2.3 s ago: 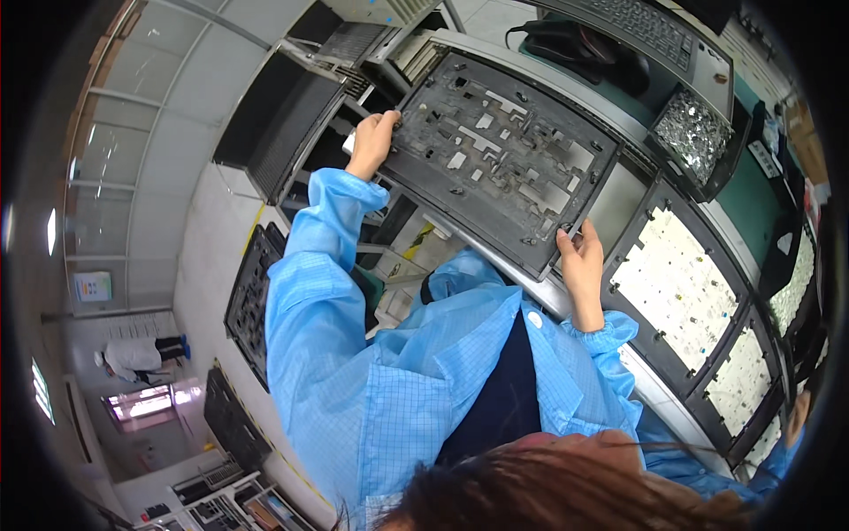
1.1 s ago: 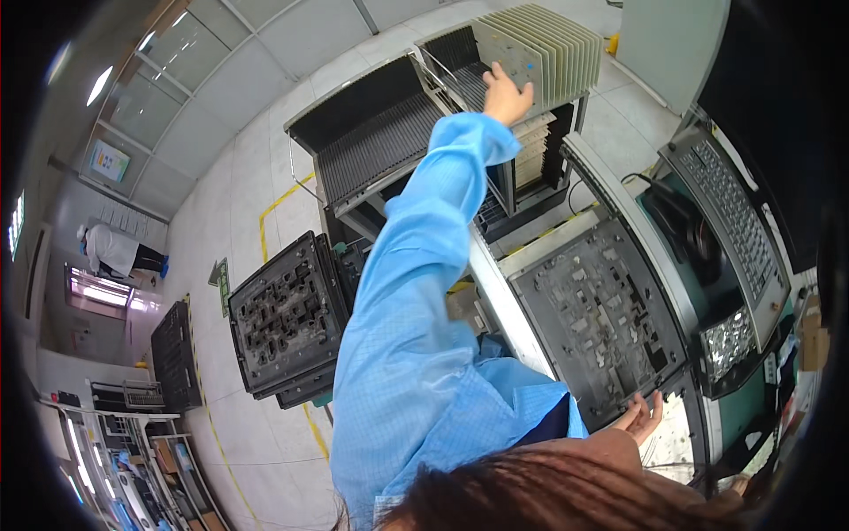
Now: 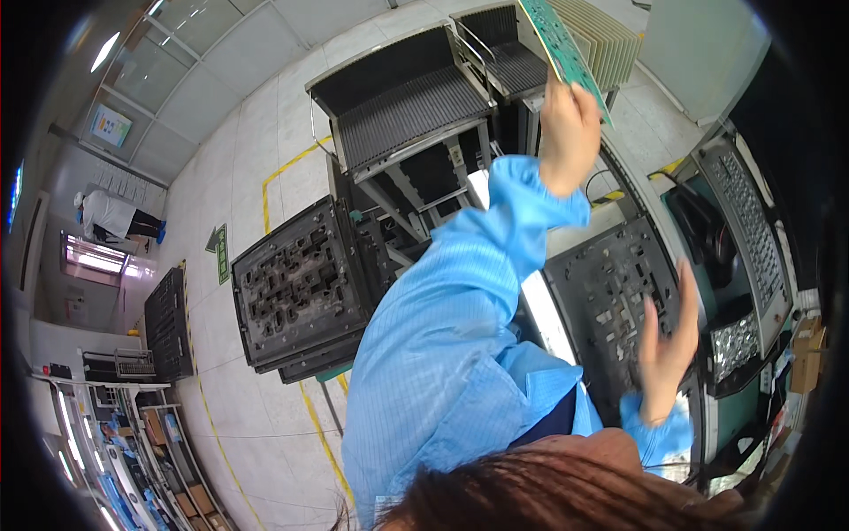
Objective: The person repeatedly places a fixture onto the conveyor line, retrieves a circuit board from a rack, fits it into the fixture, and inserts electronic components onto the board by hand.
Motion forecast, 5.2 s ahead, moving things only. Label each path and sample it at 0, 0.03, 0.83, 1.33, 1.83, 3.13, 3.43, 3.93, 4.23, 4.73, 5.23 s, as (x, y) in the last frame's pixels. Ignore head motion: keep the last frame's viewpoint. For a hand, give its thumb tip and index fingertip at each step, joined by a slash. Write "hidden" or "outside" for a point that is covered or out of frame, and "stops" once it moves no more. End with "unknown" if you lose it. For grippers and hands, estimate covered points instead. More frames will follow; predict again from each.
white circuit board: (562, 50) (557, 59) (657, 304) (642, 306) (634, 314) stops
left hand: (585, 92)/(573, 74) (587, 109)/(576, 87) (651, 229)/(667, 213) (640, 240)/(653, 225) (624, 239)/(646, 225) (566, 272)/(574, 273) (573, 272)/(579, 275) (579, 260)/(584, 260) (593, 260)/(599, 259) (627, 236)/(634, 235) (636, 239)/(638, 235)
right hand: (659, 302)/(686, 263) (651, 285)/(682, 243) (703, 369)/(724, 354) (693, 363)/(703, 353) (686, 363)/(698, 352) (639, 408)/(650, 397) (620, 400)/(625, 401) (639, 388)/(645, 387) (629, 387)/(639, 373) stops

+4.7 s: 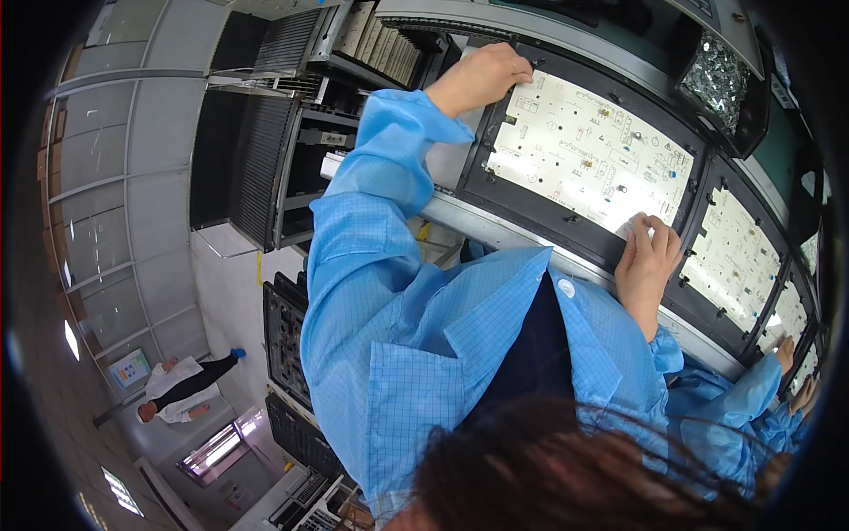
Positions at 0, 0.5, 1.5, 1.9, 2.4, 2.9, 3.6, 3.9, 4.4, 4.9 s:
black fixture tray: (589, 150) (589, 150) (589, 150) (589, 150) (589, 150) (589, 150) (589, 150) (588, 153) (597, 166) (597, 166)
small metal components: hidden hidden hidden hidden hidden hidden hidden (729, 101) (725, 110) (640, 161)
left hand: (519, 82)/(525, 74) (532, 76)/(531, 68) (581, 136)/(571, 85) (576, 147)/(569, 89) (572, 150)/(571, 91) (570, 148)/(571, 92) (491, 123)/(488, 104) (464, 110)/(458, 95) (525, 146)/(519, 133) (598, 154)/(595, 143)
right hand: (637, 237)/(640, 215) (634, 236)/(640, 215) (622, 102)/(618, 93) (710, 151)/(707, 139) (693, 156)/(697, 158) (694, 179)/(694, 175) (696, 81)/(701, 79) (729, 99)/(730, 96) (726, 110)/(725, 105) (640, 162)/(641, 160)

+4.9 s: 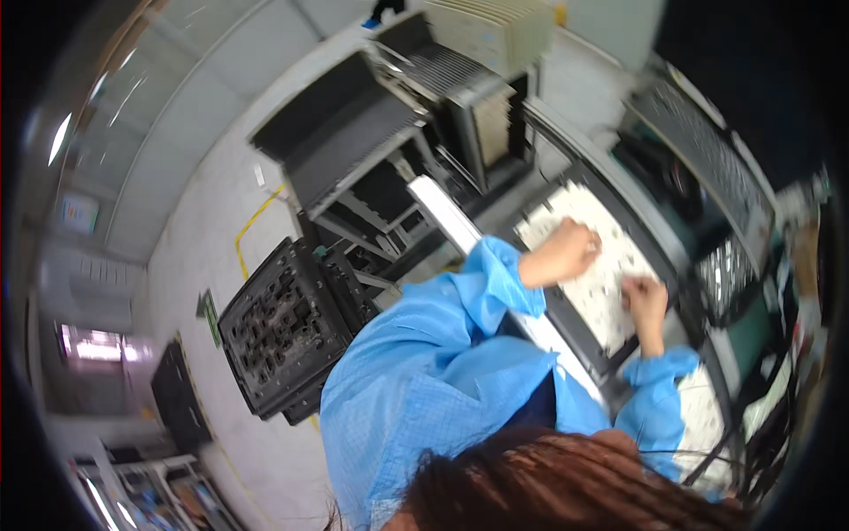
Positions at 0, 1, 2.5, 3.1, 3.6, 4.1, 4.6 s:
small metal components: (626, 283) (650, 333) (660, 338) (667, 289) (671, 293) (626, 294) (623, 294)
left hand: (595, 254)/(596, 248) (633, 275)/(632, 274) (657, 287)/(658, 282) (622, 302)/(633, 298) (615, 272)/(615, 269) (628, 257)/(631, 257) (657, 279)/(658, 276)
right hand: (626, 283)/(627, 283) (651, 334)/(650, 330) (661, 339)/(661, 337) (667, 293)/(676, 287) (670, 296)/(683, 288) (631, 301)/(635, 294) (624, 300)/(632, 293)

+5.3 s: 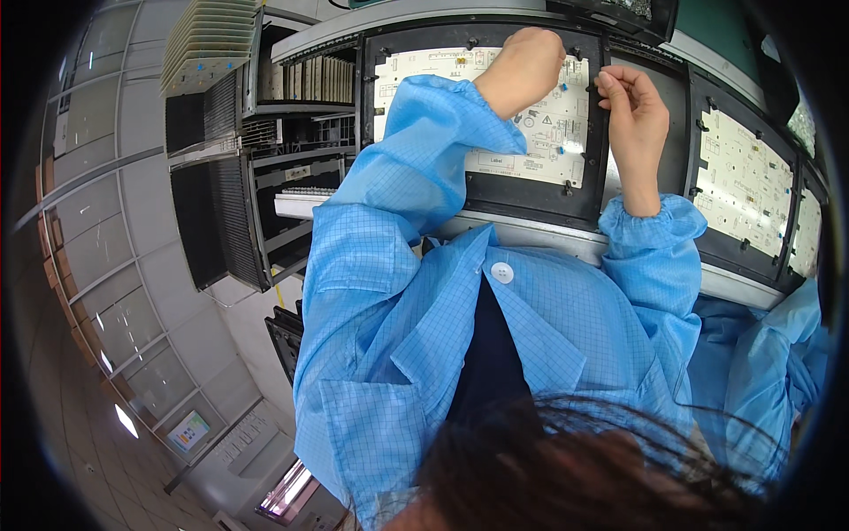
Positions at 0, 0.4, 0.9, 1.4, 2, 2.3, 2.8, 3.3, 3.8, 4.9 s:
left hand: (558, 59)/(556, 53) (539, 100)/(541, 90) (536, 104)/(539, 99) (512, 118)/(517, 109) (569, 126)/(570, 119) (571, 126)/(571, 118) (545, 125)/(560, 109) (540, 108)/(538, 103) (502, 100)/(506, 95) (585, 127)/(584, 122)
right hand: (604, 74)/(600, 71) (601, 71)/(602, 62) (600, 62)/(603, 44) (595, 10)/(599, 5) outside outside (612, 41)/(607, 32) (604, 127)/(609, 113) (605, 124)/(604, 111) (649, 130)/(649, 125)

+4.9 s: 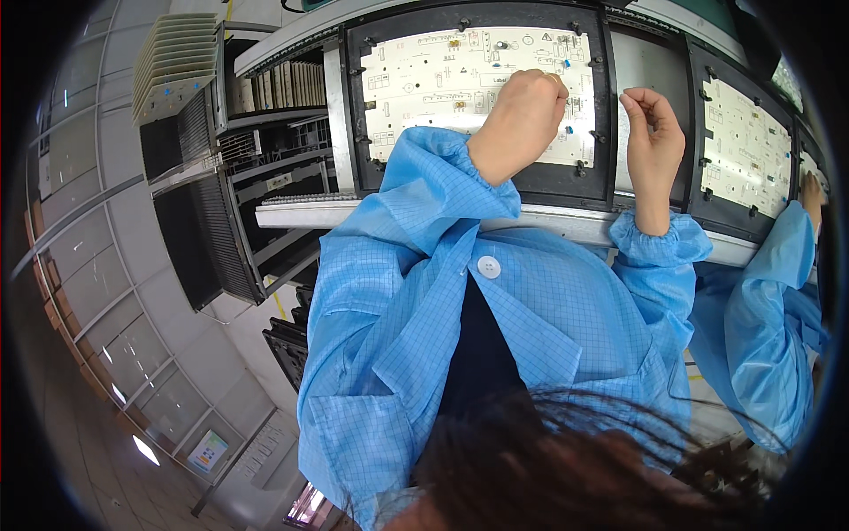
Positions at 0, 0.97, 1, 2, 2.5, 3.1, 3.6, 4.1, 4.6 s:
black fixture tray: (478, 98) (482, 98) (480, 98) (484, 98) (461, 115) hidden hidden (482, 213) (482, 213)
black fixture tray: (287, 364) (287, 364) (287, 364) (287, 364) (287, 364) (273, 358) (275, 369) (223, 332) (268, 202)
left hand: (561, 100)/(559, 95) (330, 156)/(335, 131) (332, 158)/(338, 133) (364, 144)/(377, 129) (440, 137)/(436, 115) (288, 380)/(293, 384) (292, 405)/(315, 404) (223, 380)/(227, 369) (197, 242)/(212, 239)
right hand: (628, 97)/(628, 92) (598, 104)/(599, 98) (595, 104)/(595, 100) (496, 127)/(495, 122) (443, 138)/(414, 79) (275, 293)/(265, 283) (272, 316)/(266, 304) (302, 322)/(279, 284) (337, 261)/(339, 213)

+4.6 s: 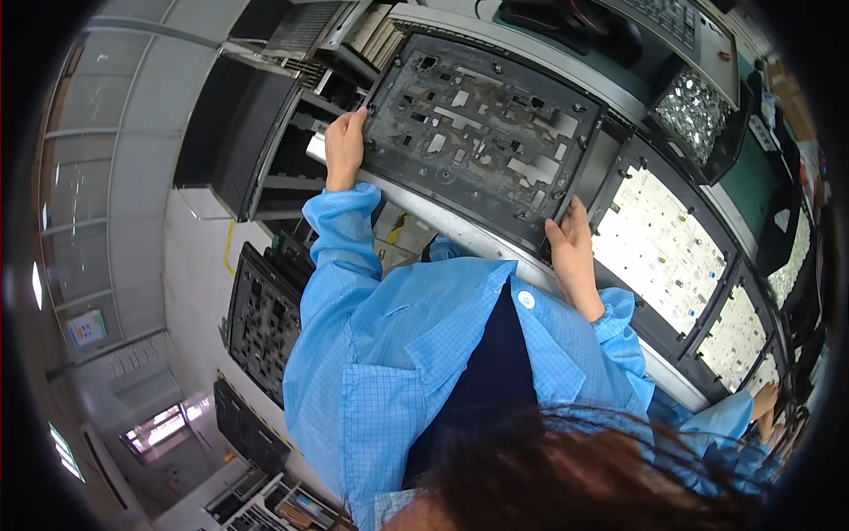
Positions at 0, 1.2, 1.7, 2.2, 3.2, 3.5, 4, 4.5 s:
black fixture tray: (475, 137) (509, 153) stops
white circuit board: hidden outside (270, 7) (495, 73) (515, 136) stops
left hand: (362, 107)/(362, 120) outside (275, 19)/(231, 25) (362, 13)/outside (465, 66)/(475, 45) (457, 122)/(475, 102) (415, 151)/(425, 142) (427, 151)/(423, 143)
right hand: (547, 222)/(560, 191) (622, 224)/(617, 211) (515, 133)/(503, 70) (582, 134)/(578, 108) (611, 159)/(622, 126) (616, 195)/(611, 169) (591, 214)/(595, 205) (554, 225)/(554, 211)

